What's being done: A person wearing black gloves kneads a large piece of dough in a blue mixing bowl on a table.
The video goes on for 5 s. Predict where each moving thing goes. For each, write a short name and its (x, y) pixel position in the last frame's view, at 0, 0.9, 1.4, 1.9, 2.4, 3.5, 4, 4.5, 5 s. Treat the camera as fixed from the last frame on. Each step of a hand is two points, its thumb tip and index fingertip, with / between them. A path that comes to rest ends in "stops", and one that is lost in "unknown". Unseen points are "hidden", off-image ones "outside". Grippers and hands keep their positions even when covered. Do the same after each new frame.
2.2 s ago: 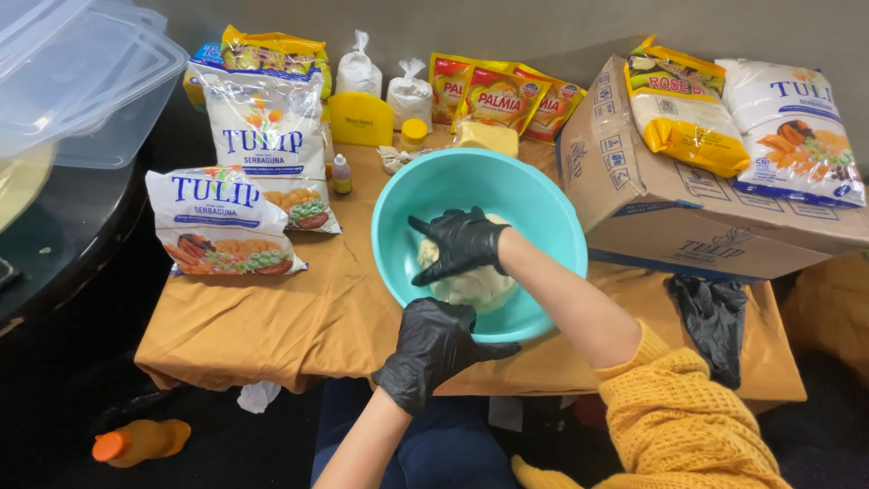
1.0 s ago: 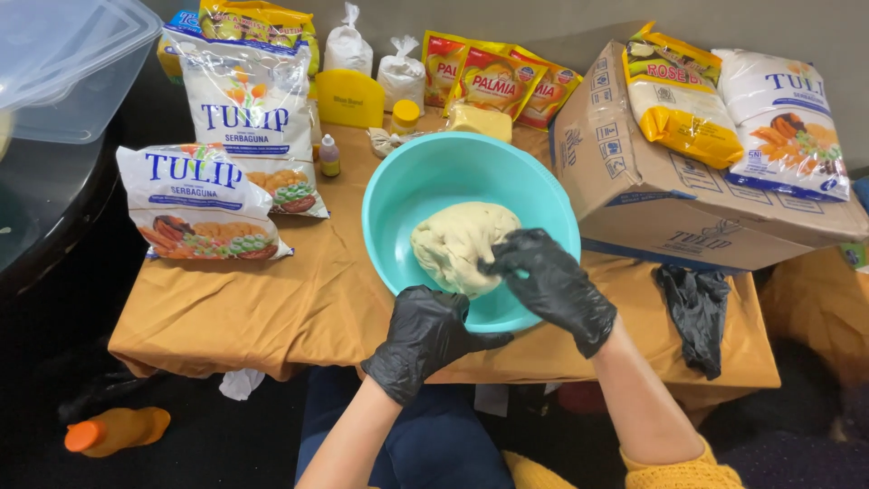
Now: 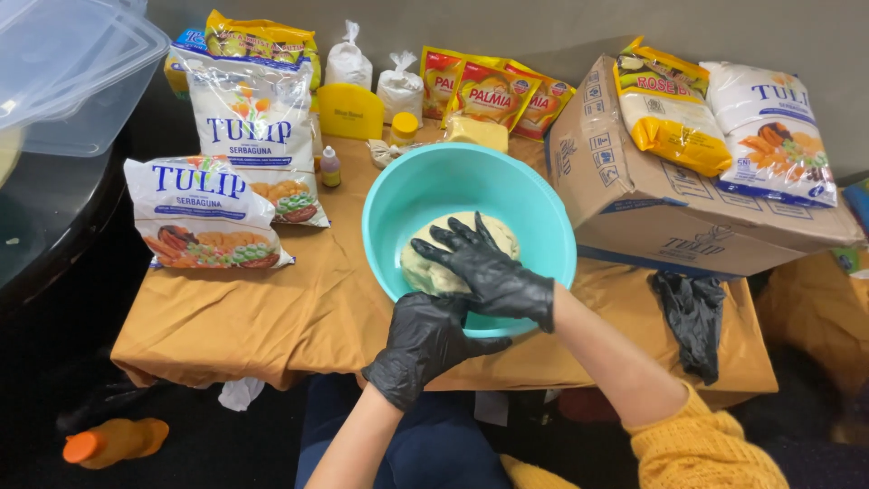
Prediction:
left hand: (511, 344)/(464, 319) (511, 323)/(463, 308) (492, 299)/(474, 278) (499, 312)/(497, 295) (526, 276)/(504, 251) (508, 300)/(508, 292) (495, 268)/(474, 254) (496, 291)/(485, 278) (497, 299)/(476, 290)
right hand: (431, 297)/(415, 249) (411, 282)/(407, 201) (405, 214)/(440, 147) (425, 182)/(452, 138) (498, 135)/(467, 125) (401, 234)/(408, 201) (404, 235)/(416, 205) (389, 243)/(410, 164) (410, 245)/(411, 228)

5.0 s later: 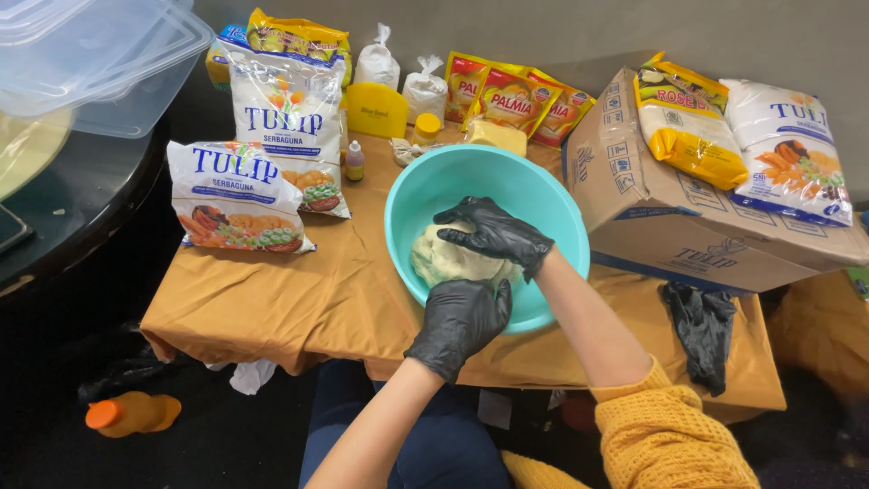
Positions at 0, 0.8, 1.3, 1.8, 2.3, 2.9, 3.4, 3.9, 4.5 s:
pale dough: (464, 254) (478, 264) (486, 262) (487, 264) (492, 192) (491, 240) stops
left hand: (513, 294)/(492, 286) (401, 239)/(456, 208) (492, 264)/(443, 191) (470, 211)/(430, 164) (464, 232)/(424, 191) (462, 176)/(472, 151) (474, 197)/(469, 163) (428, 193)/(445, 173) (416, 166)/(406, 141)
right hand: (432, 238)/(433, 223) (454, 218)/(441, 185) (439, 280)/(423, 225) (440, 257)/(436, 218) (495, 176)/(502, 143) (460, 307)/(465, 254) (469, 277)/(483, 247) (456, 291)/(463, 285) (425, 314)/(429, 310)

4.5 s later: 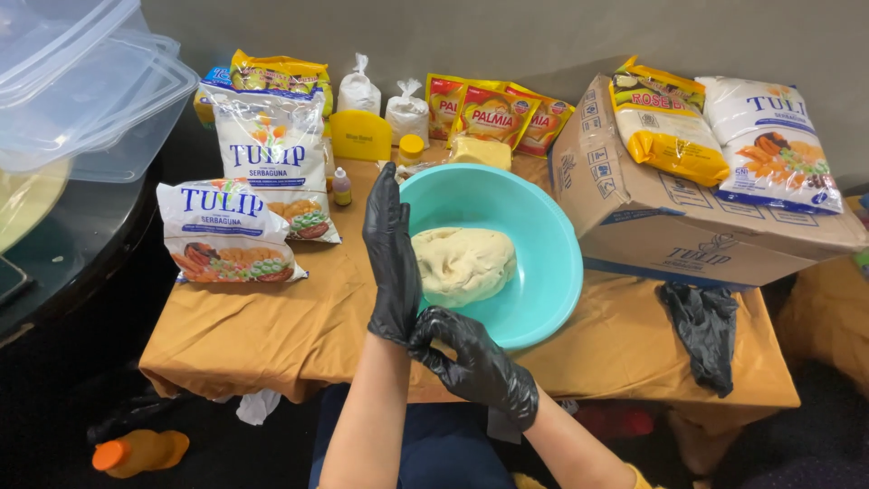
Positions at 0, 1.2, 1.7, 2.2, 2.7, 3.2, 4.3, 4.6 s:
left hand: (391, 193)/(381, 169) (398, 258)/(366, 214) (421, 250)/(407, 209) (467, 304)/(462, 218) (464, 255)/(457, 217) (471, 243)/(465, 216) (473, 258)/(461, 200) (465, 250)/(466, 209)
right hand: (409, 339)/(412, 336) (454, 282)/(453, 253) (479, 269)/(482, 264) (483, 301)/(483, 216) (465, 258)/(474, 220) (467, 237)/(475, 222) (459, 259)/(472, 201) (457, 269)/(467, 222)

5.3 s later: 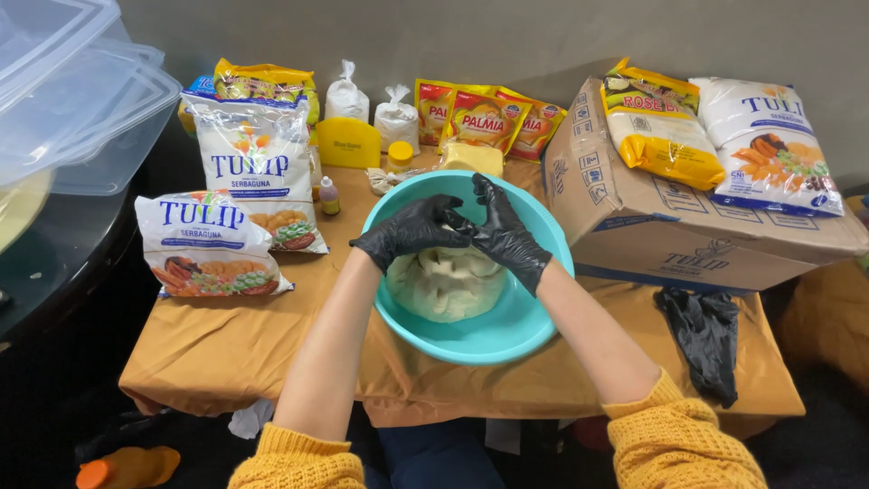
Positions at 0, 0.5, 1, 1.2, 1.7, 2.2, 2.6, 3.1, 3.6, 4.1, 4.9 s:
pale dough: (447, 276) (452, 282) (449, 282) (452, 282) (457, 239) (458, 260) (460, 279) (452, 293) (452, 297) (455, 302) (452, 292)
left hand: (471, 247)/(468, 214) (475, 257)/(481, 238) (439, 220)/(441, 221) (459, 239)/(427, 227) (464, 204)/(452, 196) (444, 291)/(454, 230) (438, 265)/(453, 215) (460, 325)/(443, 238) (445, 327)/(431, 245) (460, 307)/(439, 252) (446, 278)/(439, 257)
right hand: (448, 223)/(474, 178) (448, 213)/(461, 168) (457, 242)/(462, 226) (458, 279)/(482, 217) (461, 243)/(473, 200) (472, 312)/(467, 245) (464, 309)/(451, 212) (452, 330)/(450, 242) (463, 339)/(454, 244) (449, 309)/(450, 242) (448, 290)/(442, 249)

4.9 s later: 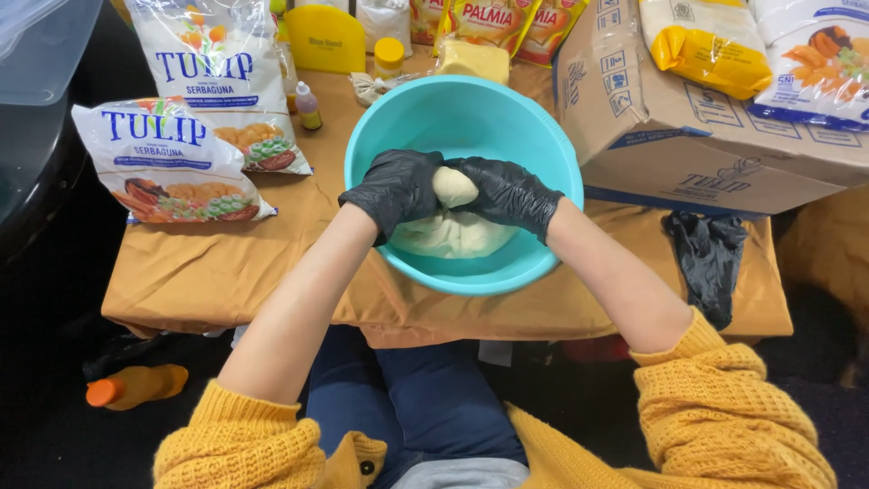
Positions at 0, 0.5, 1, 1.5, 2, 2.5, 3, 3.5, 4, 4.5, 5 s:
pale dough: (452, 217) (457, 224) (455, 231) (456, 214) (457, 218) (459, 220) (458, 214) (465, 161) (457, 182) (462, 182) (458, 214)
left hand: (446, 202)/(438, 178) (465, 228)/(435, 172) (465, 249)/(437, 183) (436, 186)/(429, 170) (485, 199)/(465, 166) (456, 193)/(445, 153) (465, 207)/(417, 185) (454, 171)/(433, 126) (438, 229)/(453, 198) (448, 188)/(423, 133) (447, 209)/(426, 175)
right hand: (447, 214)/(441, 168) (446, 226)/(448, 152) (445, 262)/(452, 181) (458, 199)/(447, 177) (433, 198)/(437, 154) (457, 205)/(463, 156) (464, 227)/(485, 163) (471, 180)/(490, 105) (499, 228)/(476, 215) (477, 193)/(499, 132) (485, 190)/(493, 181)

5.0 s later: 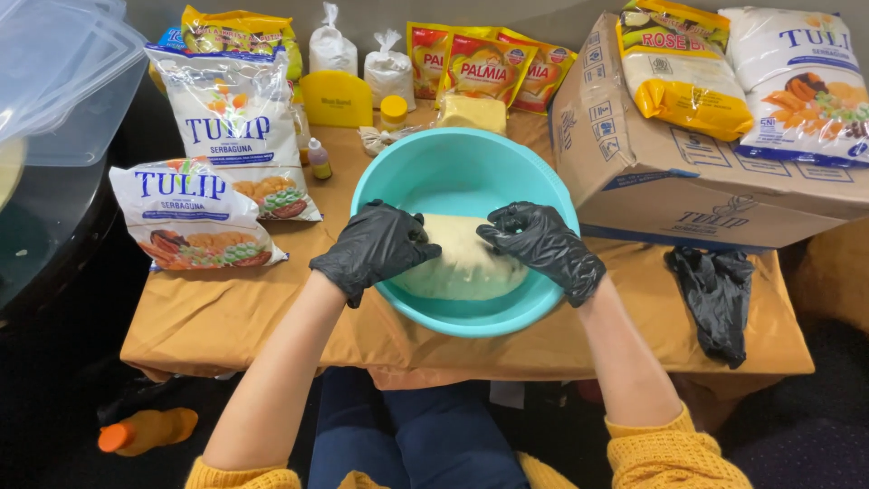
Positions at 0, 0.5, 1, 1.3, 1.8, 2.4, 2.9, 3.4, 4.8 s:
pale dough: (455, 257) (460, 256) (474, 219) (474, 234) (477, 259) (458, 249) (431, 252) (427, 232) (426, 237)
left hand: (444, 252)/(424, 221) (444, 292)/(428, 202) (453, 251)/(438, 185) (446, 256)/(438, 195) (432, 266)/(448, 200) (432, 242)/(441, 208) (413, 289)/(423, 295) (401, 287)/(394, 311) (414, 284)/(407, 300)
right hand: (480, 234)/(488, 224) (469, 297)/(468, 201) (493, 237)/(489, 166) (455, 258)/(416, 224) (483, 286)/(505, 202) (418, 264)/(400, 203) (418, 271)/(404, 216) (402, 273)/(392, 242) (393, 236)/(405, 216)

